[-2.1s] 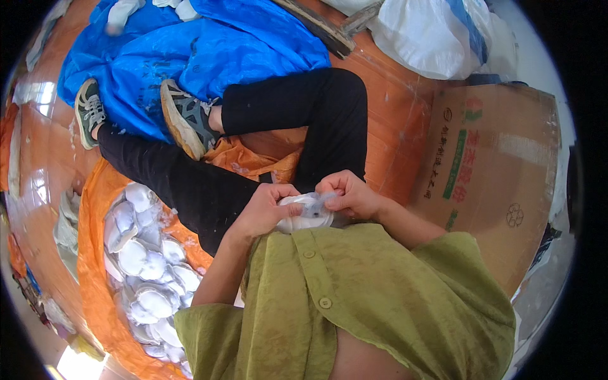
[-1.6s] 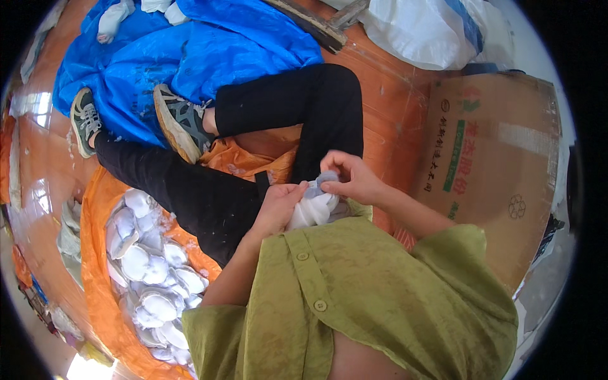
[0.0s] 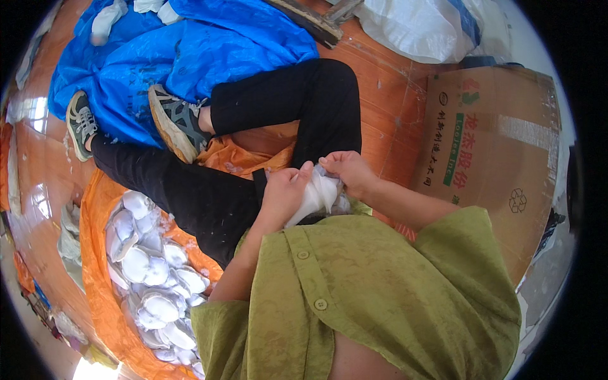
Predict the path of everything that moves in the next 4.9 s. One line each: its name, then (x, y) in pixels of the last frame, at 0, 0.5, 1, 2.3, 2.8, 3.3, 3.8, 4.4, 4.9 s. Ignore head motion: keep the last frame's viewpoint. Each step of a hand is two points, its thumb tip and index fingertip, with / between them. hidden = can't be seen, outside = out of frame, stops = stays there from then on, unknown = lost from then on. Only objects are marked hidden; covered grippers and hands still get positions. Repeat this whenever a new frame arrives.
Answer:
white and grey plush toy skin: (321, 194) (311, 193) (318, 195) (297, 185) (302, 203) (302, 206) (302, 187) (292, 155) (289, 155)
left hand: (310, 168)/(306, 185) (303, 184)/(300, 177) (310, 184)/(300, 172) (296, 181)/(286, 169) (292, 197)/(292, 186) (296, 197)/(299, 195) (296, 181)/(297, 162) (286, 157)/(281, 159) (276, 153)/(275, 149)
right hand: (317, 161)/(320, 169) (305, 163)/(310, 168) (324, 189)/(322, 177) (299, 177)/(308, 181) (305, 201)/(317, 198) (303, 200)/(311, 199) (304, 184)/(312, 184) (293, 147)/(290, 133) (289, 161)/(290, 142)

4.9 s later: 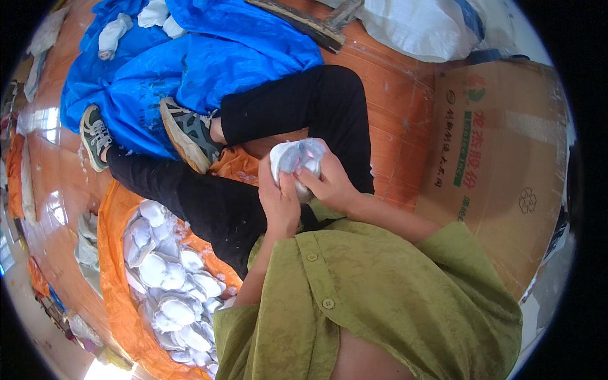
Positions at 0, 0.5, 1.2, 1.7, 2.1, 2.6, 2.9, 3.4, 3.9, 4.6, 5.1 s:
white and grey plush toy skin: (297, 164) (298, 173) (292, 176) (301, 180) (291, 182) (281, 171) (274, 143) (272, 159) (285, 186) (297, 187) (299, 188)
left hand: (284, 163)/(284, 158) (284, 166)/(290, 160) (271, 172)/(283, 163) (279, 161)/(290, 149) (276, 165)/(286, 164) (255, 156)/(264, 154) (308, 167)/(269, 151) (278, 164)/(266, 152) (276, 183)/(268, 176) (287, 183)/(277, 173) (295, 183)/(284, 176)
right hand: (297, 170)/(298, 151) (298, 174)/(297, 150) (297, 188)/(290, 141) (302, 173)/(294, 163) (300, 166)/(302, 181) (299, 143)/(294, 162) (294, 122)/(291, 134) (282, 158)/(276, 157) (305, 174)/(295, 154) (296, 177)/(299, 167) (298, 176)/(309, 173)

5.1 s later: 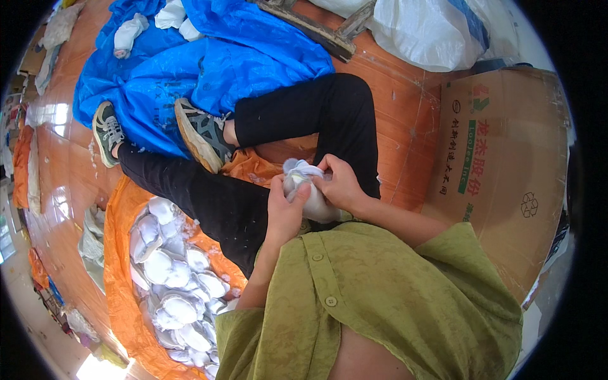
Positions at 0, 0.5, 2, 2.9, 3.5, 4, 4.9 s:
white and grey plush toy skin: (309, 190) (310, 195) (310, 196) (310, 199) (309, 197) (310, 197) (317, 170)
left hand: (305, 185)/(295, 178) (301, 189)/(298, 178) (295, 186)/(293, 180) (303, 188)/(299, 187) (298, 186)/(294, 180) (309, 204)/(297, 184) (312, 187)/(309, 185)
right hand: (308, 179)/(319, 176) (314, 185)/(320, 183) (310, 185)/(314, 180) (313, 189)/(313, 181) (312, 192)/(313, 181) (315, 193)/(315, 185) (306, 147)/(303, 148)

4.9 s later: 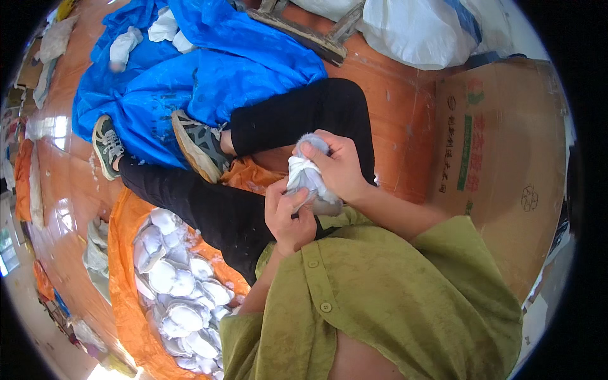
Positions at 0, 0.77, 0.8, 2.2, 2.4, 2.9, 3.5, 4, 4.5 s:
white and grey plush toy skin: (312, 178) (313, 196) (314, 195) (323, 207) (322, 206) (326, 207) (325, 203) (314, 188) (304, 177)
left hand: (308, 194)/(304, 192) (309, 202)/(301, 183) (311, 200)/(301, 184) (315, 198)/(305, 192) (311, 190)/(305, 186) (312, 193)/(307, 185) (321, 203)/(309, 192) (308, 192)/(302, 186) (314, 186)/(291, 169)
right hand: (299, 155)/(297, 156) (298, 158)/(299, 162) (297, 158)/(299, 162) (301, 175)/(307, 181) (301, 171)/(308, 178) (306, 169)/(313, 178) (312, 163)/(311, 169) (304, 149)/(307, 158) (300, 141)/(299, 150)

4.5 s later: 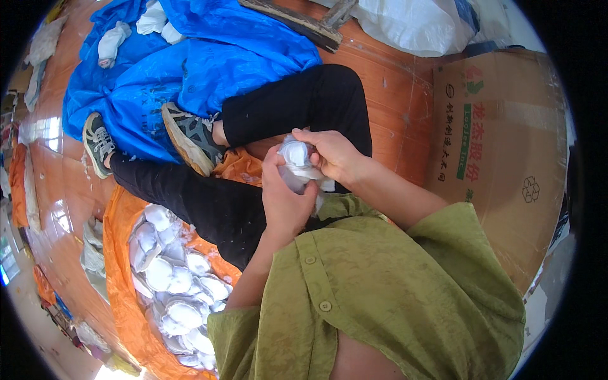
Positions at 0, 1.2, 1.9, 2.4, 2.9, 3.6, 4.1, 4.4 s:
white and grey plush toy skin: (300, 166) (295, 184) (294, 206) (301, 200) (290, 165) (301, 168) (304, 172) (306, 171)
left hand: (311, 175)/(286, 159) (284, 173)/(274, 168) (286, 193)/(287, 166) (299, 183)/(290, 161) (314, 192)/(281, 172) (298, 182)/(280, 181) (300, 183)/(281, 190) (307, 184)/(288, 172)
right hand: (296, 130)/(294, 138) (294, 168)/(298, 154) (291, 184)/(294, 168) (298, 175)/(314, 176) (300, 136)/(317, 157) (315, 140)/(339, 164) (313, 171)/(332, 195) (306, 191)/(323, 197)

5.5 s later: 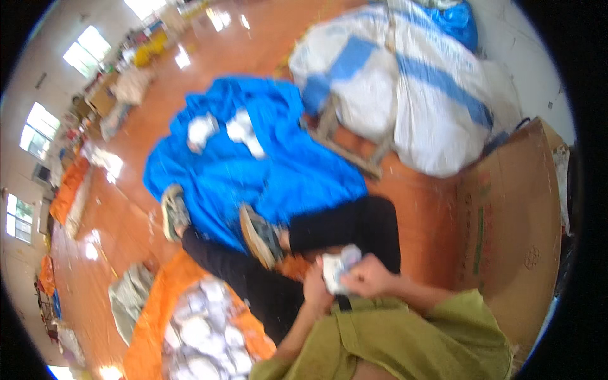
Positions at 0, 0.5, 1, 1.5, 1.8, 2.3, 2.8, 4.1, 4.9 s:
white and grey plush toy skin: (338, 269) (333, 267) (338, 286) (349, 290) (356, 287) (362, 292) (362, 280) (350, 243) (354, 277)
left hand: (319, 258)/(335, 265) (308, 251)/(317, 256) (322, 263)/(336, 271) (347, 291)/(344, 276) (347, 291)/(338, 288) (354, 295)/(345, 298) (364, 287)/(351, 298) (306, 265)/(307, 262) (358, 276)/(348, 262)
right hand: (342, 283)/(358, 286) (333, 285)/(354, 291) (352, 274)/(349, 264) (347, 276)/(351, 270) (348, 272)/(350, 267) (350, 281)/(349, 276) (348, 244)/(347, 248) (352, 224)/(356, 222) (340, 240)/(340, 244)

